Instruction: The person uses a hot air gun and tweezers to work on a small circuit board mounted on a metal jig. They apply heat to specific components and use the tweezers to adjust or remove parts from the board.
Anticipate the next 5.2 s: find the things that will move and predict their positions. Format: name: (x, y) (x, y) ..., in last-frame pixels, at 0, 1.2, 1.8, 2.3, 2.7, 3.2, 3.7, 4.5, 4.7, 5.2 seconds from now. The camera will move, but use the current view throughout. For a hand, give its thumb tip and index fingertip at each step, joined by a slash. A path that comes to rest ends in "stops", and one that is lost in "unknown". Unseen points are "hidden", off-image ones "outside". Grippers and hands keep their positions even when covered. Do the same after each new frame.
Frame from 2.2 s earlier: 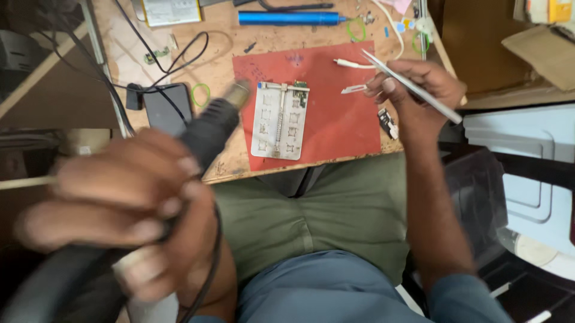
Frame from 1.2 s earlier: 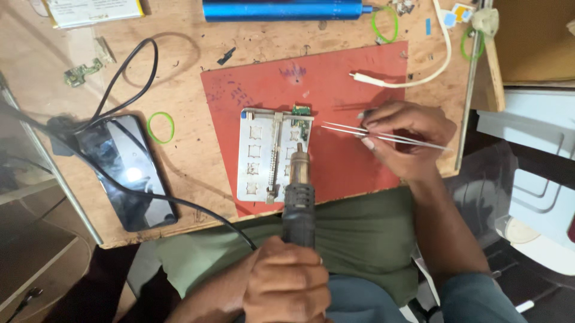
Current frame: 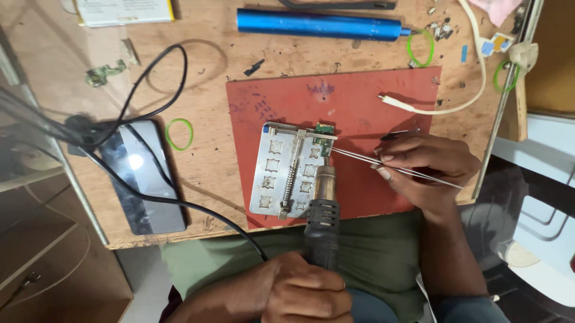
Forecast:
black hot air gun: (322, 235) (325, 247) (323, 238) stops
metal tweezers: (397, 168) (402, 170) (396, 169) (394, 172) (391, 174) (388, 177) (386, 177) (393, 176) stops
left hand: (293, 294)/(283, 301) outside outside outside outside outside/(346, 322) outside/(343, 320) (363, 321)/outside stops
right hand: (377, 166)/(390, 159) (386, 167)/(396, 159) (380, 166)/(389, 162) (375, 167)/(386, 165) (374, 169)/(388, 169) (370, 172)/(384, 169) (368, 172)/(382, 169) (375, 172)/(389, 171) stops

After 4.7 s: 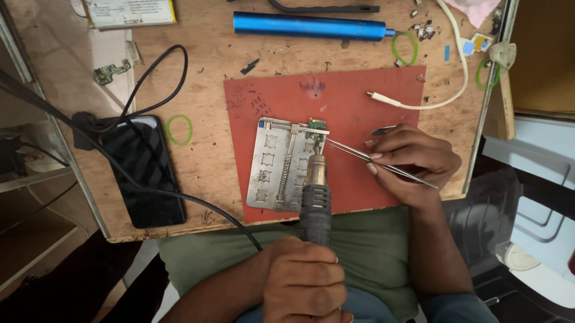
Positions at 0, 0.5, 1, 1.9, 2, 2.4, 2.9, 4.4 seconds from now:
left hand: (352, 301)/(336, 302) (351, 299)/(335, 302) (353, 299)/(333, 301) (348, 299)/(333, 302) (348, 296)/(335, 295) (352, 298)/(335, 292) stops

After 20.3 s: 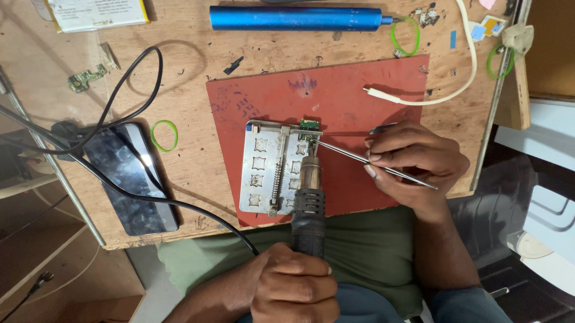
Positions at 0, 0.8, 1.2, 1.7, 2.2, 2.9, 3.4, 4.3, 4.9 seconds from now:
metal tweezers: (377, 164) (375, 165) (375, 165) (374, 165) (377, 165) (375, 165) (375, 165) (396, 162) (439, 138)
left hand: (330, 297)/(330, 301) (331, 296)/(332, 300) (330, 296)/(330, 301) (330, 295)/(332, 300) (331, 296)/(333, 300) (328, 294)/(332, 300) (329, 297)/(330, 302) (330, 298)/(333, 302) (322, 281)/(327, 299)
right hand: (363, 162)/(378, 159) (363, 164)/(376, 159) (362, 163)/(376, 159) (361, 164)/(375, 160) (363, 164)/(378, 158) (362, 165)/(376, 160) (362, 163)/(376, 160) (384, 156)/(395, 154) (451, 139)/(446, 146)

